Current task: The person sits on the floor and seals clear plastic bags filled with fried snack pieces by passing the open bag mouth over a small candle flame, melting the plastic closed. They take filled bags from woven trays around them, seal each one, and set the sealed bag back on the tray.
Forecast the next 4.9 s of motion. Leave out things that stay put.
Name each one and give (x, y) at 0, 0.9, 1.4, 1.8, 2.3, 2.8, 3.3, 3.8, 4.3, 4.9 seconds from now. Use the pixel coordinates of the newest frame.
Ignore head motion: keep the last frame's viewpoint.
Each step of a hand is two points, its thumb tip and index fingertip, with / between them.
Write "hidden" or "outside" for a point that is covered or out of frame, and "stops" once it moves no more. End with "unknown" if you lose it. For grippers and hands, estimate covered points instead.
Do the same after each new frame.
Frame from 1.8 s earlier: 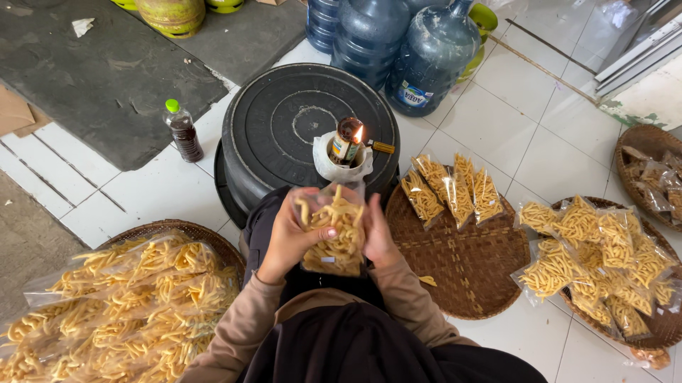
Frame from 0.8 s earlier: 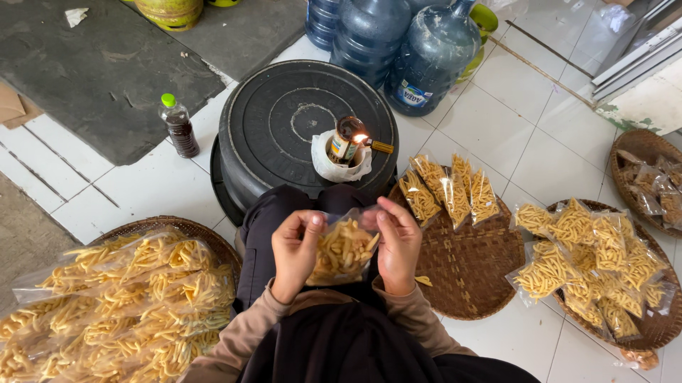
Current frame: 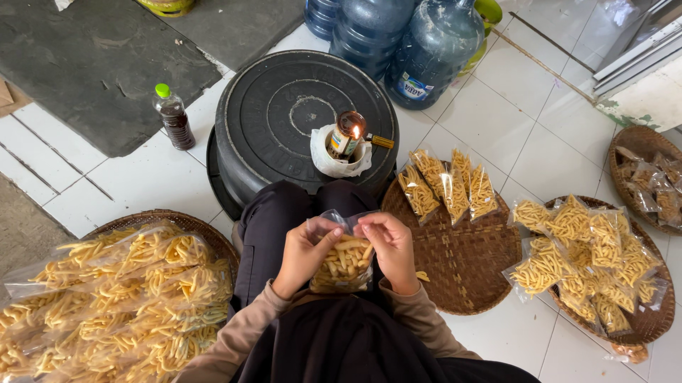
left hand: (339, 232)/(340, 230) (322, 231)/(316, 202) (309, 222)/(318, 214) (320, 221)/(327, 213) (320, 222)/(321, 213) (314, 214)/(319, 207) (340, 215)/(335, 215) (337, 216)/(333, 215) (325, 221)/(322, 222) (328, 229)/(327, 224)
right hand: (367, 225)/(362, 220) (383, 225)/(377, 215) (373, 228)/(366, 215) (375, 228)/(371, 214) (370, 222)/(369, 212) (361, 220)/(365, 217) (357, 219)/(359, 213) (342, 217)/(342, 212) (347, 222)/(348, 221) (345, 228)/(348, 225)

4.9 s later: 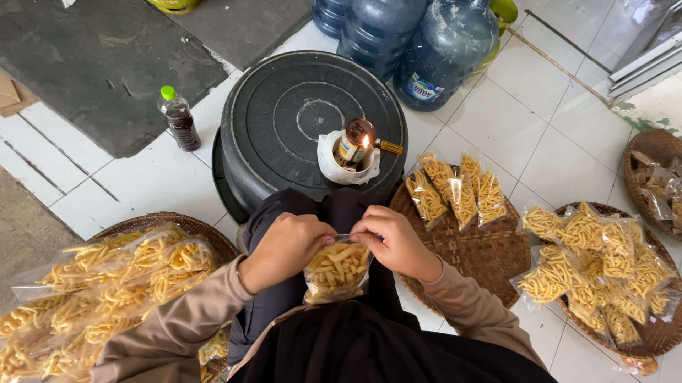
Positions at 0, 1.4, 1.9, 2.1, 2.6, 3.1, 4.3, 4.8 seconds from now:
clear plastic bag of fried snack sticks: (337, 269) (363, 254) (372, 231) (368, 229) (366, 227) (365, 225) (363, 219) (362, 219)
left hand: (335, 240)/(334, 234) (363, 209)/(363, 207) (363, 182)/(362, 182) (358, 176)/(359, 177) (358, 172)/(356, 175) (358, 169)/(356, 175) stops
right hand: (353, 238)/(355, 236) (374, 201)/(373, 205) (375, 175)/(371, 174) (371, 171)/(366, 172) (369, 164)/(367, 167) (369, 164)/(367, 166) (372, 156)/(371, 158) (371, 157)/(370, 158)

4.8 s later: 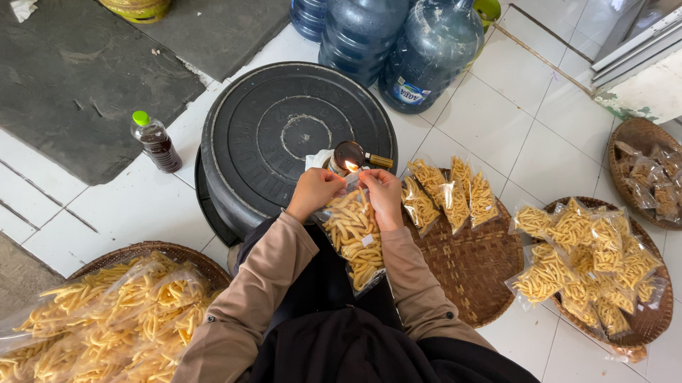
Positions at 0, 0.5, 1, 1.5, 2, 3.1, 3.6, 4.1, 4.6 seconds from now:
clear plastic bag of fried snack sticks: (355, 234) (355, 231) (360, 228) (362, 227) (363, 224) (366, 219) (367, 219) stops
right hand: (361, 169)/(360, 171) (362, 167)/(362, 169) (366, 163)/(365, 165) (370, 162)/(369, 163) (369, 159)/(369, 161) (375, 156)/(374, 159) (377, 156)/(376, 159) (382, 155)/(381, 157) (384, 154)/(384, 156)

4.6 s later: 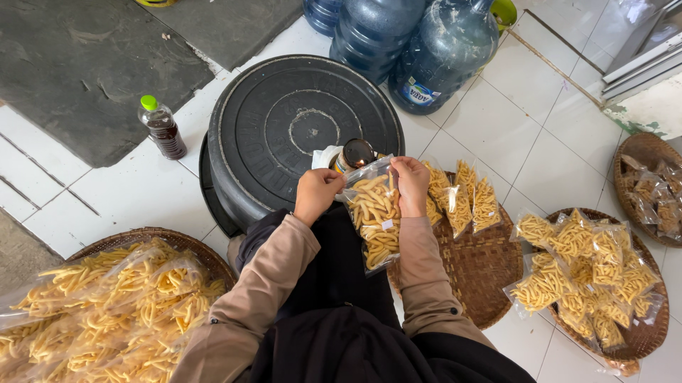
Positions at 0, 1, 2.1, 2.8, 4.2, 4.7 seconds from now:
left hand: (344, 178)/(342, 180) (345, 177)/(342, 175) (344, 178)/(333, 165) (345, 177)/(332, 166) (353, 175)/(335, 165) (356, 174)/(338, 165)
right hand: (392, 154)/(391, 156) (395, 155)/(395, 156) (398, 156)/(398, 157) (402, 156)/(401, 157) (410, 157)/(409, 158) (415, 158)/(413, 160)

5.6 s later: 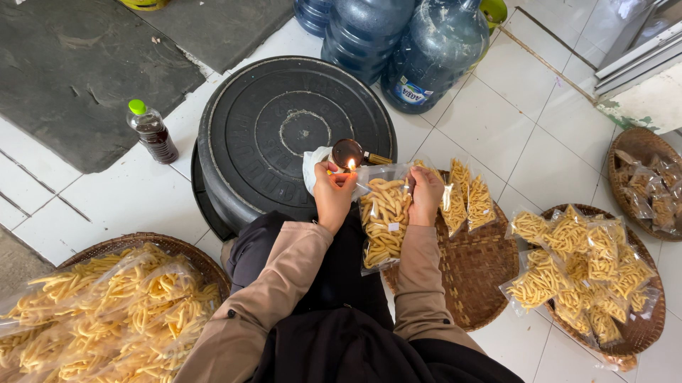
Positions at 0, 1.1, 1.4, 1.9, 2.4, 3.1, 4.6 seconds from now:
left hand: (355, 172)/(335, 167) (358, 169)/(337, 166) (354, 169)/(333, 168) (350, 169)/(330, 170) (345, 170)/(325, 171) (338, 172)/(317, 174) (339, 170)/(320, 171)
right hand: (413, 159)/(413, 161) (416, 158)/(415, 161) (414, 156)/(413, 159) (410, 155)/(408, 156) (405, 155)/(403, 157) (396, 151)/(396, 153) (395, 152)/(394, 155)

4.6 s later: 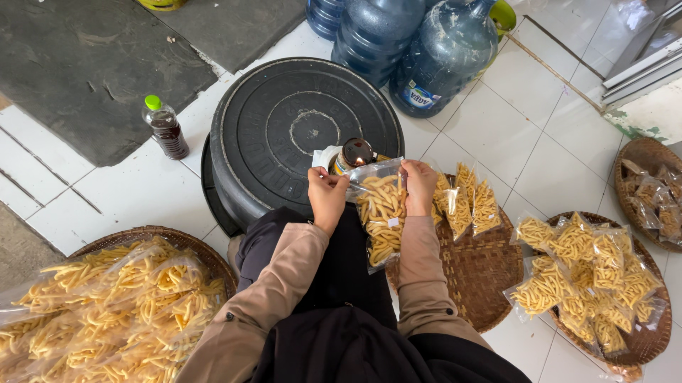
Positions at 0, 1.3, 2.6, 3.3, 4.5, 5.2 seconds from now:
clear plastic bag of fried snack sticks: (382, 214) (377, 213) (368, 234) (351, 245) (349, 261) (345, 261)
left hand: (347, 170)/(328, 171) (340, 172)/(320, 173) (358, 220)/(367, 208) (324, 225)/(337, 214) (343, 244)/(346, 234) (340, 239)/(344, 228)
right hand: (402, 153)/(402, 156) (398, 150)/(397, 154) (362, 255)/(359, 209) (394, 218)/(405, 189) (364, 238)/(365, 220) (365, 233)/(372, 207)

